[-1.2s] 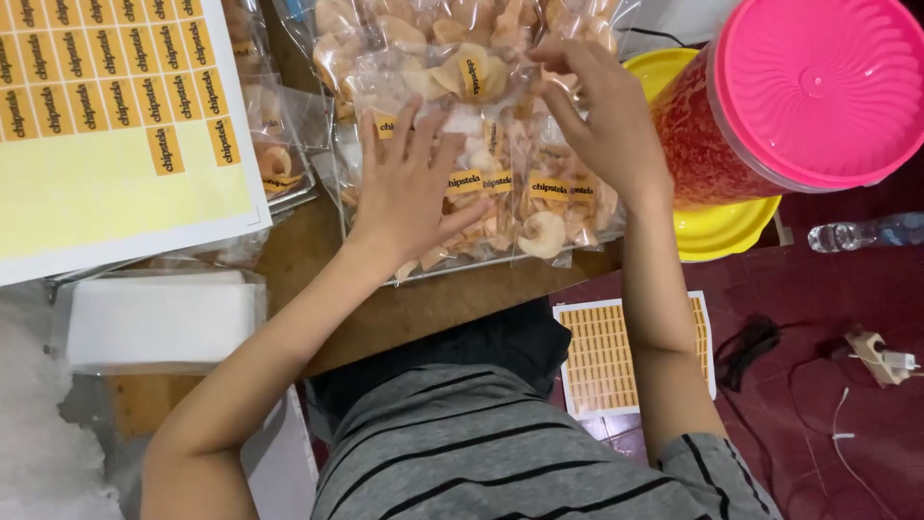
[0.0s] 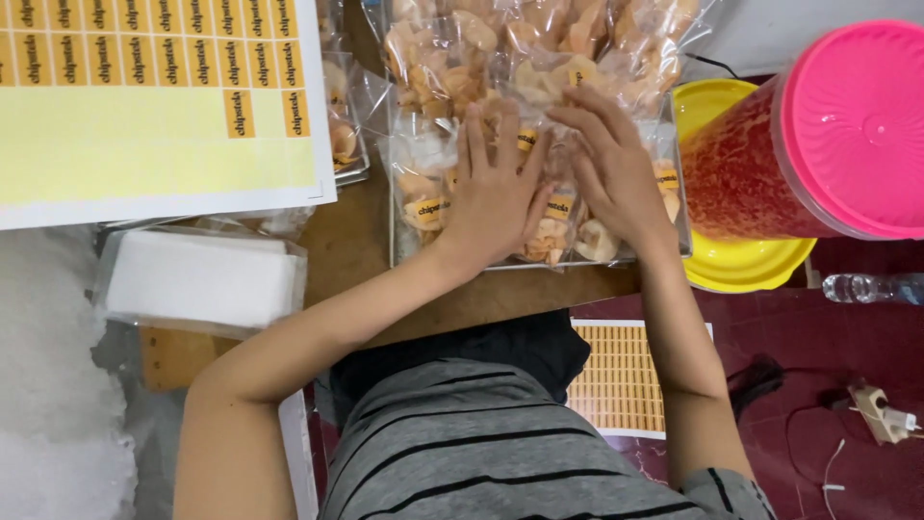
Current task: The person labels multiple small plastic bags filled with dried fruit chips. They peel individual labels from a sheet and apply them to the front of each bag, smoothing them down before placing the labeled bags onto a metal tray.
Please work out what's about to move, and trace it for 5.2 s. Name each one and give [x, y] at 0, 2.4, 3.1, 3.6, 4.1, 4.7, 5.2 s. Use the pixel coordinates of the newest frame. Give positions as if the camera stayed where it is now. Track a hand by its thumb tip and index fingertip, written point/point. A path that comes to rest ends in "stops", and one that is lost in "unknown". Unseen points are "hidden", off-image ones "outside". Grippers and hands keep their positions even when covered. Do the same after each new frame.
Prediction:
small clear bag of chips: hidden [546, 66] [449, 183] [73, 250] [98, 182] [121, 183] [127, 190]
orange chipstela label sticker: [240, 113] [240, 113] [240, 113] [240, 113] [240, 113] [243, 135] [253, 140]
left hand: [557, 183]/[548, 126] [471, 171]/[474, 120] [459, 226]/[446, 163] [144, 235]/[128, 246] [190, 169]/[97, 153] [204, 173]/[105, 164] [209, 178]/[114, 173]
right hand: [575, 146]/[550, 111] [586, 23]/[594, 53] [441, 68]/[424, 56] [277, 135]/[237, 117] [226, 169]/[174, 109] [225, 174]/[200, 141] [231, 166]/[213, 164]

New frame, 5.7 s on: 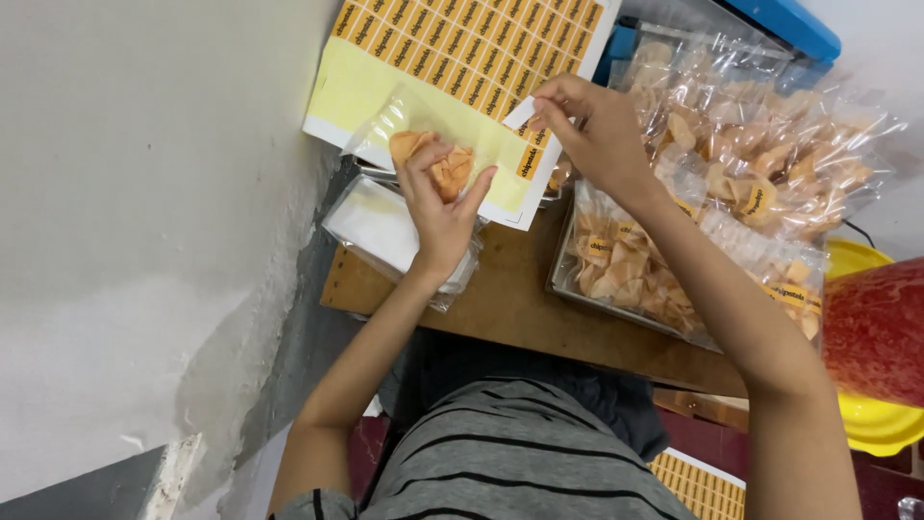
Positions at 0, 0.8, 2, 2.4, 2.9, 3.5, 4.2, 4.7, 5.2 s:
small clear bag of chips: [429, 153] [576, 147] [623, 212] [616, 215] [615, 214] [611, 211] stops
orange chipstela label sticker: [523, 114] [675, 144] [634, 198] [639, 205] [610, 223] [603, 213] stops
left hand: [488, 169]/[448, 147] [612, 157]/[610, 135] [632, 239]/[628, 186] [624, 235]/[623, 194] [623, 234]/[620, 192] [621, 232]/[615, 189] [616, 232]/[612, 191] [616, 234]/[613, 194] [613, 236]/[612, 200]
right hand: [536, 102]/[528, 113] [735, 134]/[706, 133] [641, 211]/[658, 195] [648, 206]/[661, 202] [625, 224]/[639, 224] [620, 217]/[638, 218] [614, 219]/[631, 223] [611, 218]/[633, 230] [612, 226]/[631, 234]

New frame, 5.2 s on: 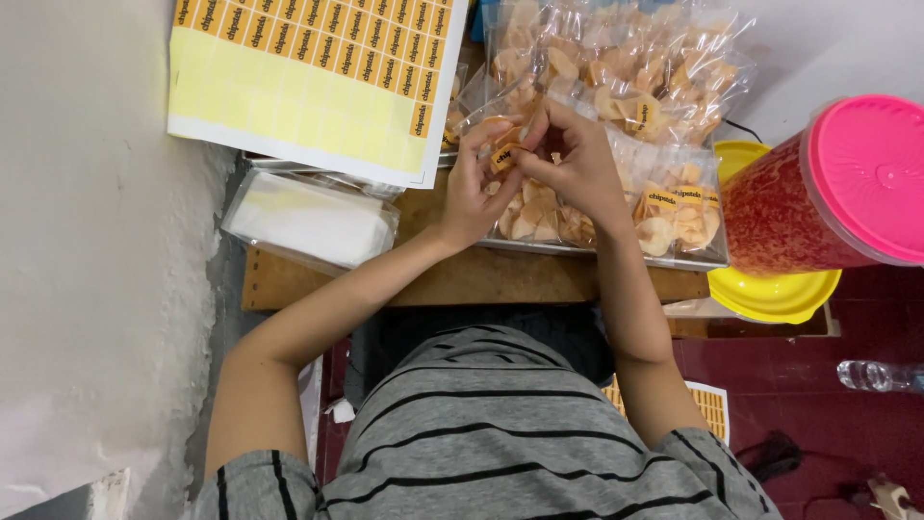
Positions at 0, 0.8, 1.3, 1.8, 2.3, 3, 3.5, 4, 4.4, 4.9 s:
left hand: [521, 165]/[507, 126] [498, 159]/[507, 132] [498, 158]/[507, 131] [491, 159]/[504, 132] [509, 161]/[510, 130] [495, 154]/[504, 129] [506, 152]/[508, 126] [498, 147]/[513, 130] [501, 153]/[516, 133] [506, 154]/[515, 128]
right hand: [512, 151]/[530, 153] [506, 152]/[520, 148] [507, 147]/[522, 145] [516, 139]/[531, 143] [521, 142]/[543, 104] [517, 150]/[523, 128] [506, 149]/[511, 116] [513, 151]/[519, 127] [508, 158]/[504, 105] [506, 153]/[500, 122]

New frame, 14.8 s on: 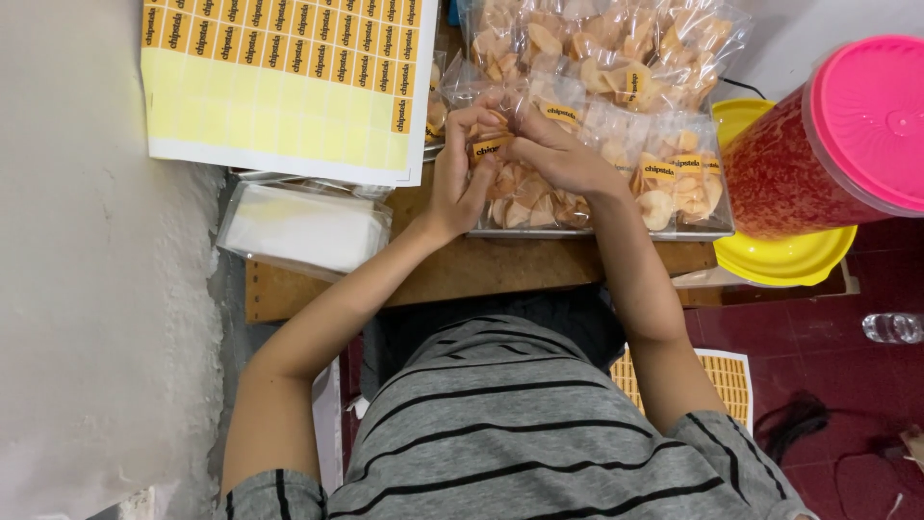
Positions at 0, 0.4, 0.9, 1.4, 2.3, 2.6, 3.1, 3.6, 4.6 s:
left hand: [490, 150]/[492, 124] [484, 141]/[492, 125] [483, 146]/[491, 125] [489, 152]/[491, 124] [476, 141]/[494, 128] [486, 146]/[495, 129] [485, 157]/[491, 132] [484, 153]/[492, 131] [472, 143]/[487, 130]
right hand: [496, 146]/[471, 117] [499, 156]/[469, 115] [493, 160]/[468, 104] [494, 145]/[468, 118] [488, 151]/[468, 119] [492, 154]/[469, 119] [512, 171]/[478, 117] [496, 165]/[471, 113] [506, 163]/[474, 110]

